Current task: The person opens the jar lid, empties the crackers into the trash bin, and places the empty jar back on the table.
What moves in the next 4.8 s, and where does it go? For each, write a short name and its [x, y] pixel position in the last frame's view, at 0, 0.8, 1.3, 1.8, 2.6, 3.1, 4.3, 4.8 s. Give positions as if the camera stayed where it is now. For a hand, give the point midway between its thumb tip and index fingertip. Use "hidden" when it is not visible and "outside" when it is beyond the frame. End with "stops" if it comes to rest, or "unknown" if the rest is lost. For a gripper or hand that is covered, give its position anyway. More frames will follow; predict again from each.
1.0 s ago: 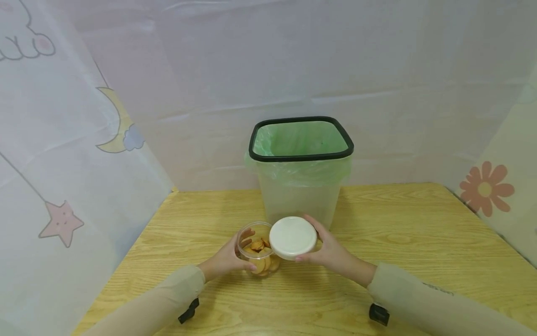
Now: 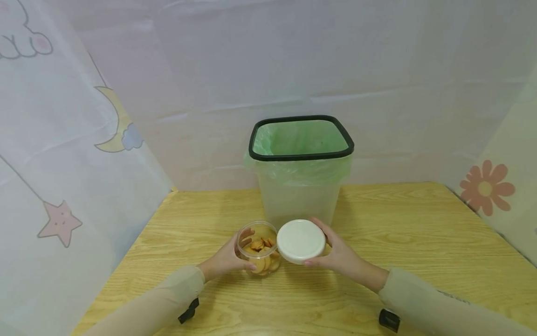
white round lid: [301, 240] [306, 243] [310, 249] [312, 251] [313, 257] [315, 260] [316, 267] [317, 268]
right hand: [314, 241] [319, 243] [323, 250] [324, 252] [325, 258] [326, 260] [328, 269] [328, 271]

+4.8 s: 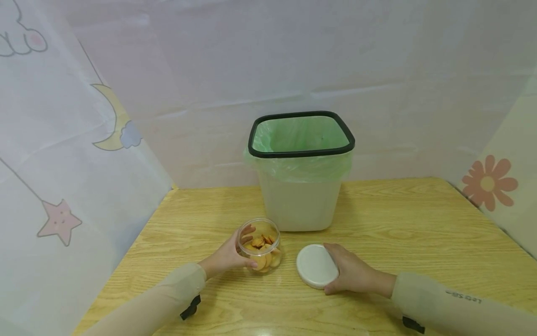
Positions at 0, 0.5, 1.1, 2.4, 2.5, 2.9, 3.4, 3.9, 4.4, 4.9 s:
right hand: [329, 268] [329, 269] [330, 267] [340, 230] [340, 230] [341, 226] [343, 224] [344, 221] [344, 218] [345, 215]

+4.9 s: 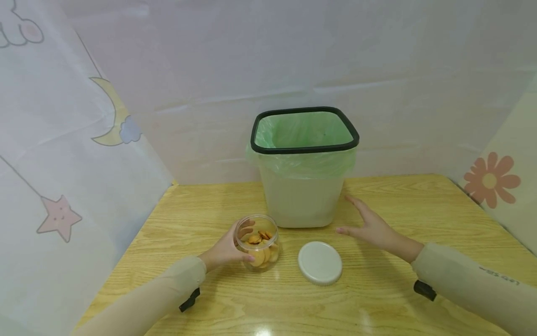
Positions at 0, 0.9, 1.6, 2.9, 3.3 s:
clear plastic jar: [258, 242] [255, 242] [254, 237] [237, 209] [230, 202]
pile of round crackers: [261, 248] [258, 247] [258, 242] [242, 217] [237, 210]
left hand: [259, 237] [252, 234] [251, 239] [229, 214] [224, 206]
right hand: [348, 212] [365, 177] [368, 168] [355, 121] [352, 123]

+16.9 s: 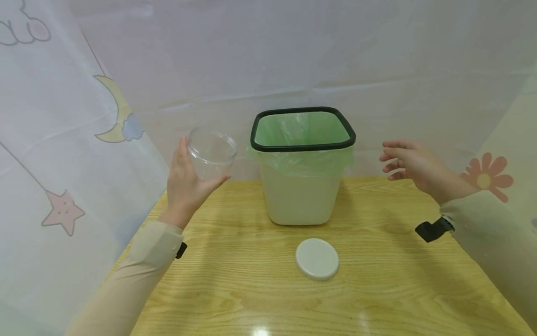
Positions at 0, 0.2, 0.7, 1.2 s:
clear plastic jar: [211, 153] [208, 157] [208, 167] [209, 172]
left hand: [212, 157] [209, 160] [209, 170] [210, 174]

